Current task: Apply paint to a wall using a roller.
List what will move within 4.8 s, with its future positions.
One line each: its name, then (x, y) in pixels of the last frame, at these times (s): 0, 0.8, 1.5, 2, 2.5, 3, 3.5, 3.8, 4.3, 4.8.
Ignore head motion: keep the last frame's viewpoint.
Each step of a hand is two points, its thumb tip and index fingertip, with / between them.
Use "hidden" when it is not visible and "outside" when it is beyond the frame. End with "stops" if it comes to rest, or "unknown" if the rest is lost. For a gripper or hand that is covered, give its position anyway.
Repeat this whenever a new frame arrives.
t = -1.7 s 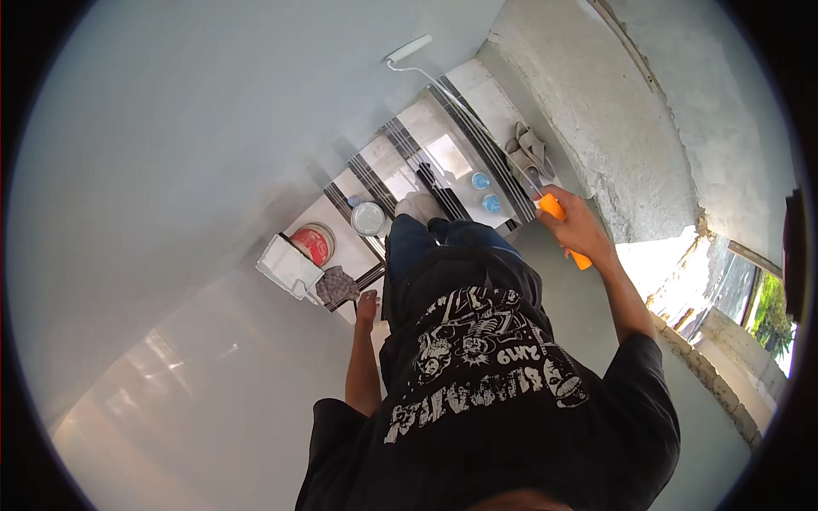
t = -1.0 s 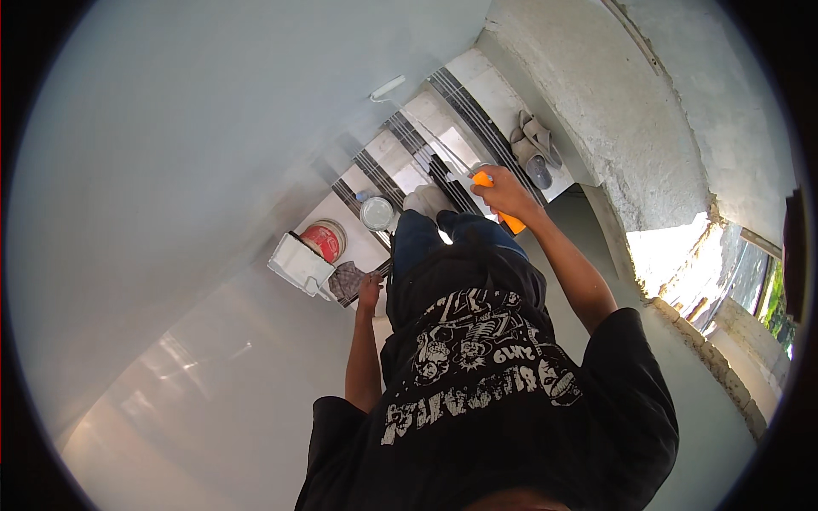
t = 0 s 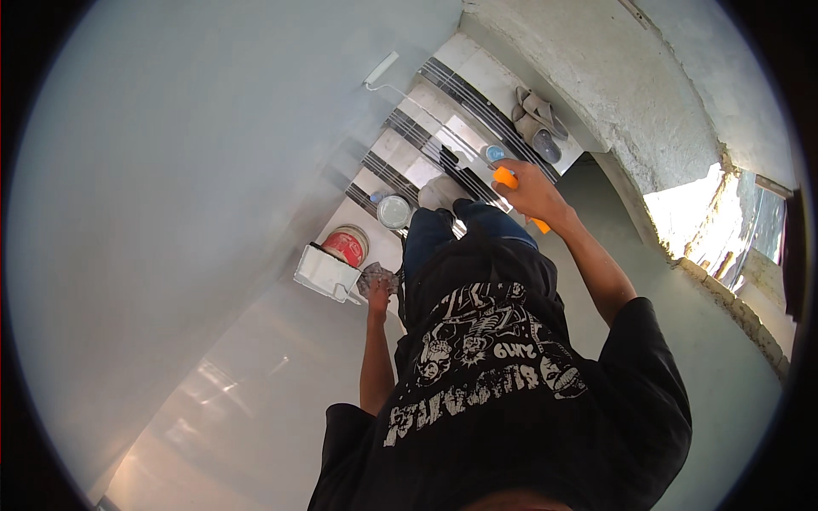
long paint roller with orange handle: (449, 130) (456, 127) (454, 125) (477, 120) (473, 127) (485, 124) (447, 128) (446, 132) (436, 131) (458, 129)
left hand: (385, 277)/(387, 280) (383, 278)/(385, 278) (382, 288)/(387, 289) (378, 271)/(382, 272) (381, 267)/(385, 271) (396, 277)/(397, 278) (382, 262)/(385, 262) (400, 295)/(405, 295) (402, 319)/(404, 319) (409, 305)/(413, 305)
right hand: (500, 186)/(499, 173) (513, 194)/(512, 172) (516, 199)/(518, 189) (535, 201)/(535, 198) (503, 170)/(504, 175) (537, 193)/(525, 181) (472, 159)/(482, 162) (492, 177)/(496, 175) (466, 157)/(469, 158) (519, 194)/(522, 188)

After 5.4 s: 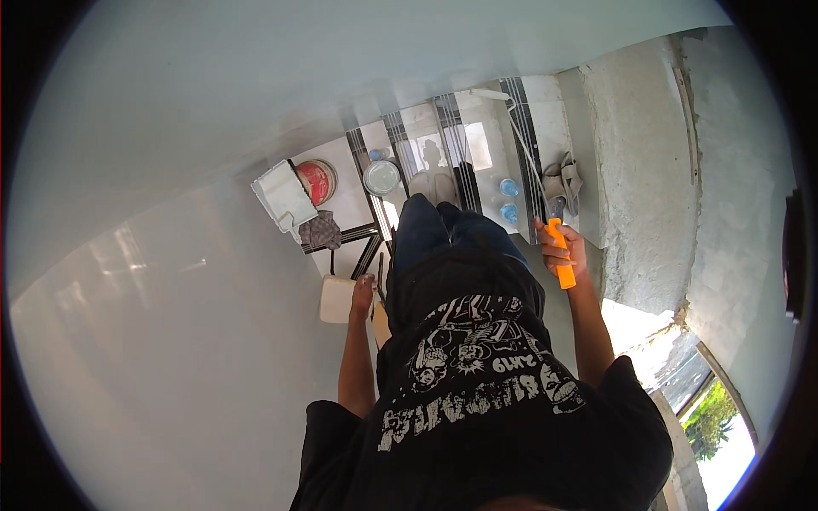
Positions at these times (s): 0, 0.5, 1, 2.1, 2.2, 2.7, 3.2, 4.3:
long paint roller with orange handle: (533, 170) (520, 178) (514, 143) (523, 153) (534, 156) (505, 145) (569, 165) (559, 149)
left hand: (371, 274)/(373, 273) (377, 277)/(379, 275) (376, 275)/(379, 275) (360, 255)/(360, 254) (366, 258)/(366, 258) (366, 249)/(366, 251) (376, 254)/(377, 253) (384, 245)/(386, 245)
right hand: (567, 220)/(557, 219) (540, 208)/(533, 216) (532, 194)/(535, 182) (534, 215)/(539, 204) (547, 239)/(554, 225) (510, 195)/(513, 188) (581, 272)/(581, 257) (573, 213)/(569, 202)

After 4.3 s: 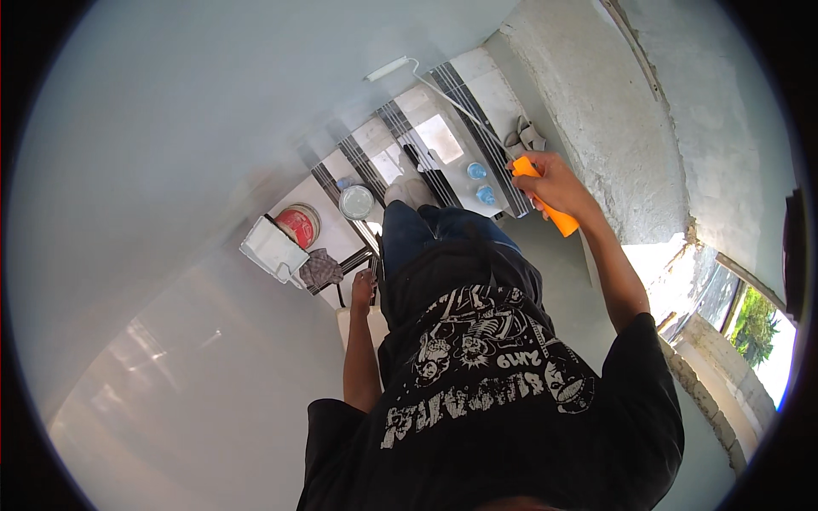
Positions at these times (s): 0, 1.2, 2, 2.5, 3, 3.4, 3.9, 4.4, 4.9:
long paint roller with orange handle: (481, 125) (432, 157) (443, 147) (423, 149) (419, 148) (477, 134) (461, 137) (454, 140) (448, 142)
left hand: (368, 271)/(371, 270) (372, 313)/(374, 311) (347, 305)/(352, 305) (334, 302)/(338, 301) (347, 298)/(351, 297) (343, 294)/(347, 293) (339, 288)/(341, 287) (345, 286)/(347, 285) (348, 292)/(351, 291)
right hand: (518, 183)/(512, 173) (449, 190)/(457, 193) (483, 196)/(496, 216) (446, 171)/(461, 189) (436, 171)/(454, 180) (568, 218)/(571, 225) (509, 175)/(522, 187) (491, 179)/(502, 186) (477, 179)/(492, 187)

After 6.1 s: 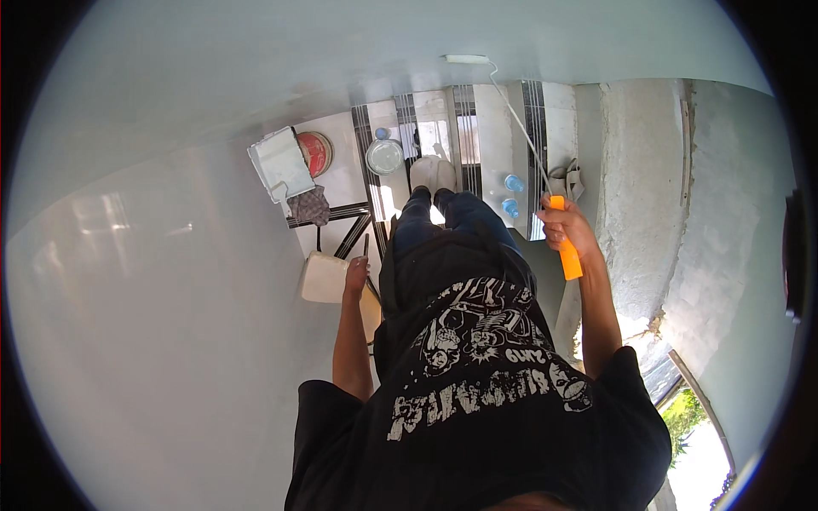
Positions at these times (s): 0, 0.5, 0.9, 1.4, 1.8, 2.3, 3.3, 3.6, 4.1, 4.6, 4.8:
long paint roller with orange handle: (533, 149) (563, 157) (505, 141) (568, 162) (486, 138) (491, 150) (448, 125) (521, 149) (436, 126) (523, 157) (573, 179)
left hand: (366, 257)/(367, 256) (348, 246)/(350, 247) (354, 250)/(354, 250) (351, 251)/(352, 251) (340, 266)/(341, 265) (345, 270)/(345, 269) (345, 267)/(347, 266) (345, 278)/(347, 277) (341, 261)/(342, 259) (345, 232)/(345, 232) (343, 210)/(342, 213)
right hand: (541, 215)/(551, 208) (576, 240)/(585, 233) (504, 177)/(511, 176) (586, 245)/(596, 236) (483, 169)/(490, 168) (501, 213)/(510, 208) (451, 151)/(457, 149) (554, 218)/(561, 207) (425, 147)/(435, 148) (526, 223)/(534, 219) (576, 266)/(582, 255)

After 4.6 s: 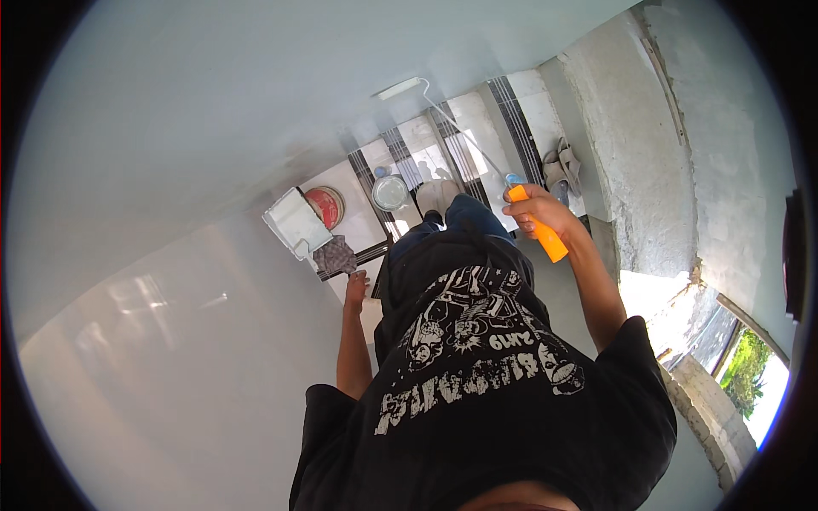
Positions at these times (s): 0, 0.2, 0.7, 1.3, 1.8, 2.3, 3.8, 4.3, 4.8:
long paint roller with orange handle: (482, 152) (522, 154) (473, 158) (482, 164) (483, 166) (502, 172) (527, 157) (533, 172) (544, 209)
left hand: (363, 271)/(365, 271) (356, 251)/(357, 255) (341, 263)/(340, 263) (342, 217)/(338, 218) (341, 236)/(338, 236) (347, 235)/(345, 236) (367, 225)/(367, 225) (376, 195)/(369, 191) (418, 211)/(414, 207)
right hand: (505, 212)/(513, 206) (554, 233)/(558, 222) (466, 199)/(476, 199) (470, 212)/(473, 212) (470, 214)/(477, 213) (496, 228)/(503, 227) (510, 195)/(516, 200) (517, 225)/(515, 223) (529, 246)/(528, 248)

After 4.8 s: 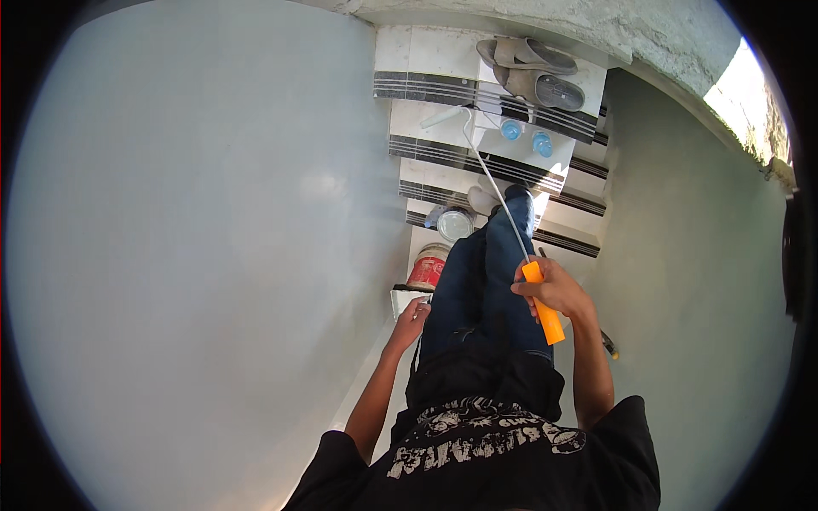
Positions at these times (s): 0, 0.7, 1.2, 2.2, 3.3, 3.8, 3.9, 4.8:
long paint roller with orange handle: (507, 212) (411, 254) (401, 258) (414, 298) (425, 341) (424, 338) (428, 339) (446, 330)
left hand: (427, 307)/(427, 299) (496, 339)/(502, 332) (526, 333)/(530, 325) (472, 313)/(475, 308) (564, 332)/(573, 322) (575, 334)/(583, 323) (577, 334)/(585, 324) (557, 318)/(561, 307)
right hand: (517, 290)/(524, 285) (442, 253)/(453, 252) (423, 264)/(434, 250) (432, 317)/(443, 310) (443, 351)/(443, 340) (439, 348)/(437, 338) (444, 349)/(443, 340) (466, 337)/(464, 328)

